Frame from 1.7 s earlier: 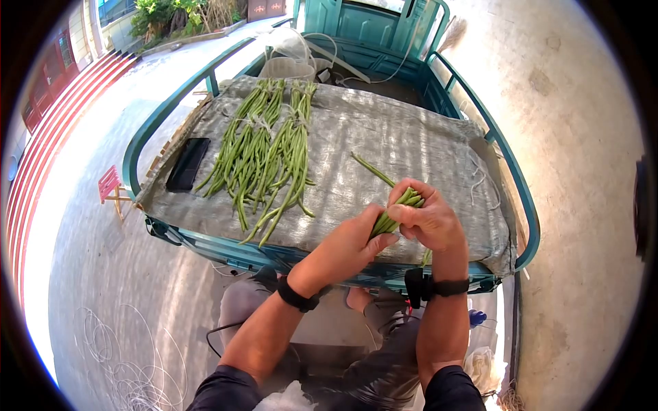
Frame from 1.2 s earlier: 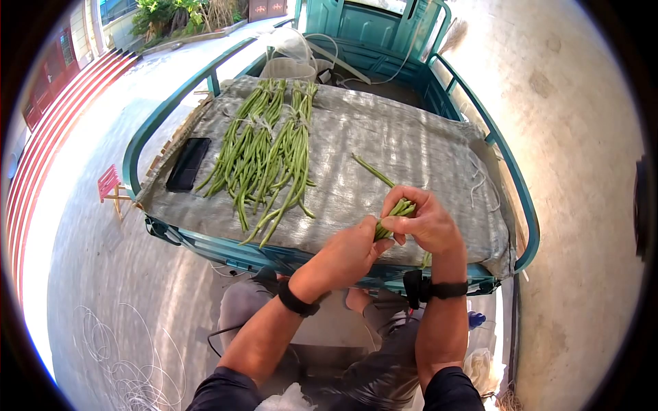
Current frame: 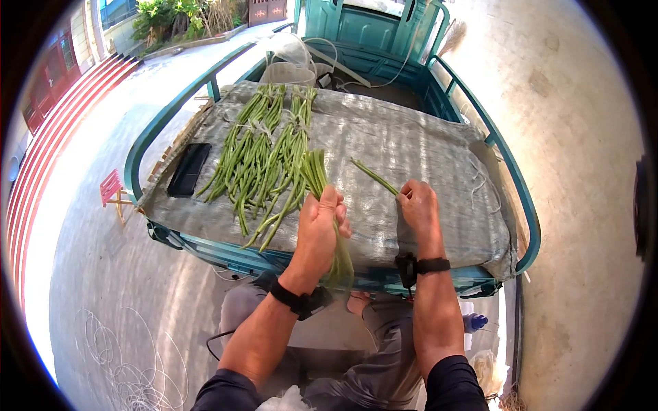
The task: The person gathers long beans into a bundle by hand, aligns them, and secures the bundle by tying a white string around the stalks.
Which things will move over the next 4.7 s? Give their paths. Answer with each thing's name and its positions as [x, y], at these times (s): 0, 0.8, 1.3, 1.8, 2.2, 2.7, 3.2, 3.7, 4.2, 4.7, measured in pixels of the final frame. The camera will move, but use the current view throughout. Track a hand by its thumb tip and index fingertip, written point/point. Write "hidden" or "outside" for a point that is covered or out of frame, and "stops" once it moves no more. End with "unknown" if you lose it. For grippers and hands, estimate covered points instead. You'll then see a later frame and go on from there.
single long green bean: [395, 190] [395, 190] [395, 190] [395, 190] [395, 190] [395, 190] [395, 190] [390, 194] [386, 202] [361, 195]
single long green bean: [398, 195] [350, 209] [339, 210] hidden hidden hidden hidden hidden hidden hidden
left hand: [327, 187]/[338, 201] [318, 186]/[338, 198] [317, 188]/[339, 198] [314, 189]/[339, 199] [318, 187]/[344, 196] [319, 186]/[336, 198] [299, 181]/[317, 194] [308, 183]/[323, 197] [319, 189]/[332, 202] [324, 189]/[339, 204]
right hand: [401, 194]/[406, 194] [358, 216]/[364, 210] [347, 219]/[355, 218] [347, 220]/[355, 223] [351, 221]/[359, 222] [347, 232]/[350, 220] [355, 245]/[351, 232] [390, 200]/[391, 194] [389, 204]/[392, 200] [365, 202]/[366, 190]

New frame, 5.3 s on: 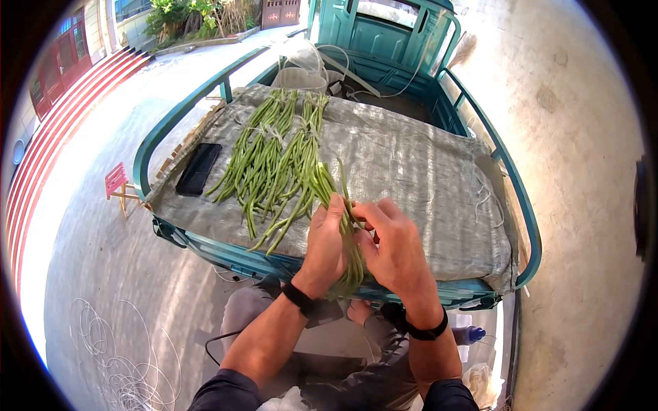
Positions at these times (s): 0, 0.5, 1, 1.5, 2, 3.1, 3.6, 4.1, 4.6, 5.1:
bunch of long green beans: [347, 228] [350, 228] [351, 227] [384, 222] [388, 265] [412, 235] [403, 240] [392, 231] [379, 224] [378, 226]
left hand: [333, 195]/[352, 203] [340, 198]/[357, 204] [344, 198]/[362, 209] [395, 227]/[403, 235] [398, 241]/[409, 261] [406, 248]/[391, 271] [402, 245]/[404, 256] [395, 237]/[393, 255] [386, 224]/[386, 242] [388, 226]/[388, 243]
right hand: [367, 233]/[360, 215] [371, 235]/[357, 209] [372, 239]/[365, 224] [388, 229]/[376, 217] [401, 227]/[391, 235] [430, 205]/[416, 224] [429, 205]/[411, 227] [404, 210]/[389, 211] [469, 207]/[470, 205] [488, 237]/[490, 228]

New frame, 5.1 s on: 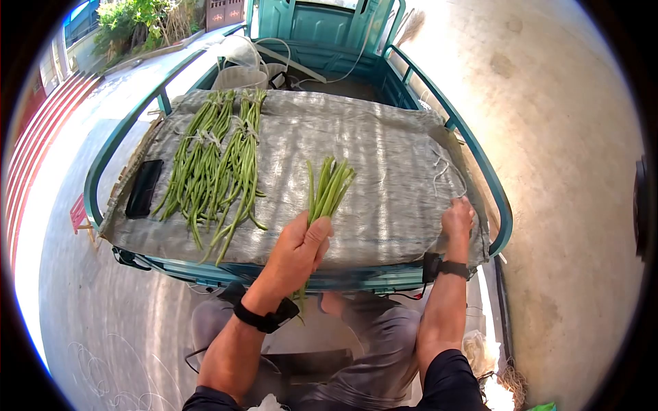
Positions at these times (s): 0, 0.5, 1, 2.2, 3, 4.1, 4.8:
bunch of long green beans: [315, 220] [325, 223] [320, 223] [316, 217] [300, 224] [293, 224] [289, 226]
white string: [442, 173] [440, 172] [441, 173] [385, 210] [318, 219] [309, 229] [298, 233]
left hand: [325, 219]/[330, 237] [333, 222]/[336, 240] [329, 222]/[333, 240] [324, 217]/[328, 237] [297, 205]/[313, 230] [286, 198]/[302, 221] [281, 198]/[298, 223]
right hand: [451, 210]/[452, 200] [456, 206]/[462, 196] [484, 196]/[489, 184] [374, 236]/[376, 237] [348, 214]/[337, 200] [333, 240]/[322, 226] [321, 238]/[311, 232]

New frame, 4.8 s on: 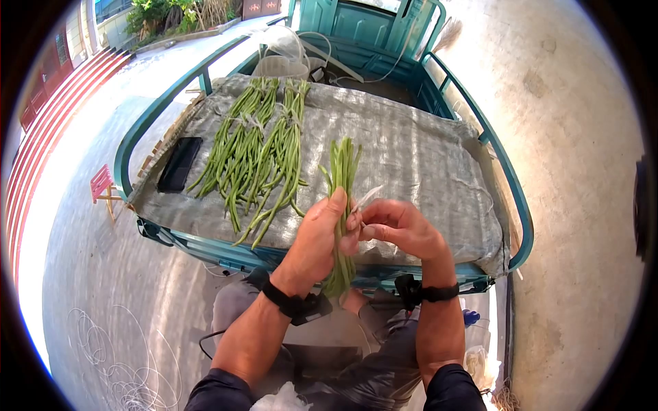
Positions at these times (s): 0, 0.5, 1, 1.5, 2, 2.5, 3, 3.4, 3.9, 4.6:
bunch of long green beans: [341, 216] [336, 212] [327, 210] [314, 204] [334, 202] [355, 210] [372, 222] [380, 234] [382, 227] [378, 240]
white string: [362, 221] [371, 219] [374, 215] [390, 195] [361, 210] [371, 208] [394, 215] [379, 226] [370, 221] [381, 238]
left hand: [337, 187]/[350, 214] [332, 184]/[348, 204] [320, 179]/[335, 197] [308, 177]/[329, 198] [342, 187]/[359, 206] [367, 206]/[362, 219] [385, 226]/[370, 229] [394, 243]/[376, 236] [384, 221]/[388, 249] [373, 209]/[393, 241]
right hand: [367, 231]/[358, 224] [383, 219]/[382, 222] [404, 202]/[394, 213] [425, 193]/[427, 195] [373, 211]/[377, 213] [390, 203]/[385, 206] [422, 198]/[417, 195] [395, 219]/[392, 215] [438, 176]/[437, 159] [385, 217]/[366, 214]

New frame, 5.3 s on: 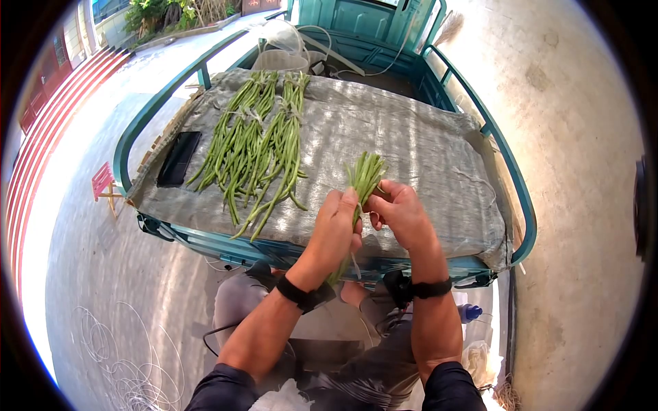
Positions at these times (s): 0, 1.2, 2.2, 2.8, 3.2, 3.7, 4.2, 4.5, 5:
bunch of long green beans: [355, 209] [362, 207] [351, 224] stops
white string: [359, 214] [365, 193] [361, 198] [367, 201] [367, 196] [359, 192] [356, 194] [355, 194] [358, 189]
left hand: [351, 190]/[358, 205] [354, 191]/[360, 190] [356, 195]/[356, 187] [366, 204]/[361, 195] [366, 195]/[357, 194] [355, 190]/[351, 184] [350, 188]/[352, 170] [350, 184]/[349, 162] [360, 175]/[356, 146]
right hand: [367, 200]/[362, 198] [375, 195]/[371, 188] [363, 199]/[368, 197] [372, 192]/[373, 193] [376, 190]/[375, 189] [360, 197]/[361, 196] [356, 195]/[363, 198] [354, 196]/[362, 199] [360, 191]/[358, 198]

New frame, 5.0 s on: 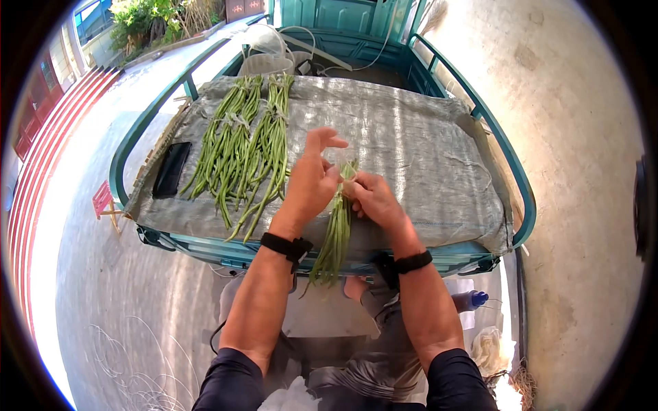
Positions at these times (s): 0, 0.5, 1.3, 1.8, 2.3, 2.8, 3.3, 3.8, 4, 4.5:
left hand: [343, 168]/[336, 139] [345, 187]/[345, 180] [341, 181]/[335, 182] [340, 182]/[335, 182] [342, 180]/[339, 181] [343, 179]/[343, 186] [342, 177]/[341, 187] [342, 176]/[340, 186] [339, 179]/[335, 186] [332, 178]/[326, 182]
right hand: [347, 185]/[346, 192] [351, 180]/[347, 190] [348, 188]/[356, 184] [345, 188]/[349, 183] [351, 193]/[351, 191] [352, 191]/[357, 186] [345, 191]/[352, 192] [353, 192]/[357, 196] [355, 197]/[359, 201] [355, 203]/[359, 204]

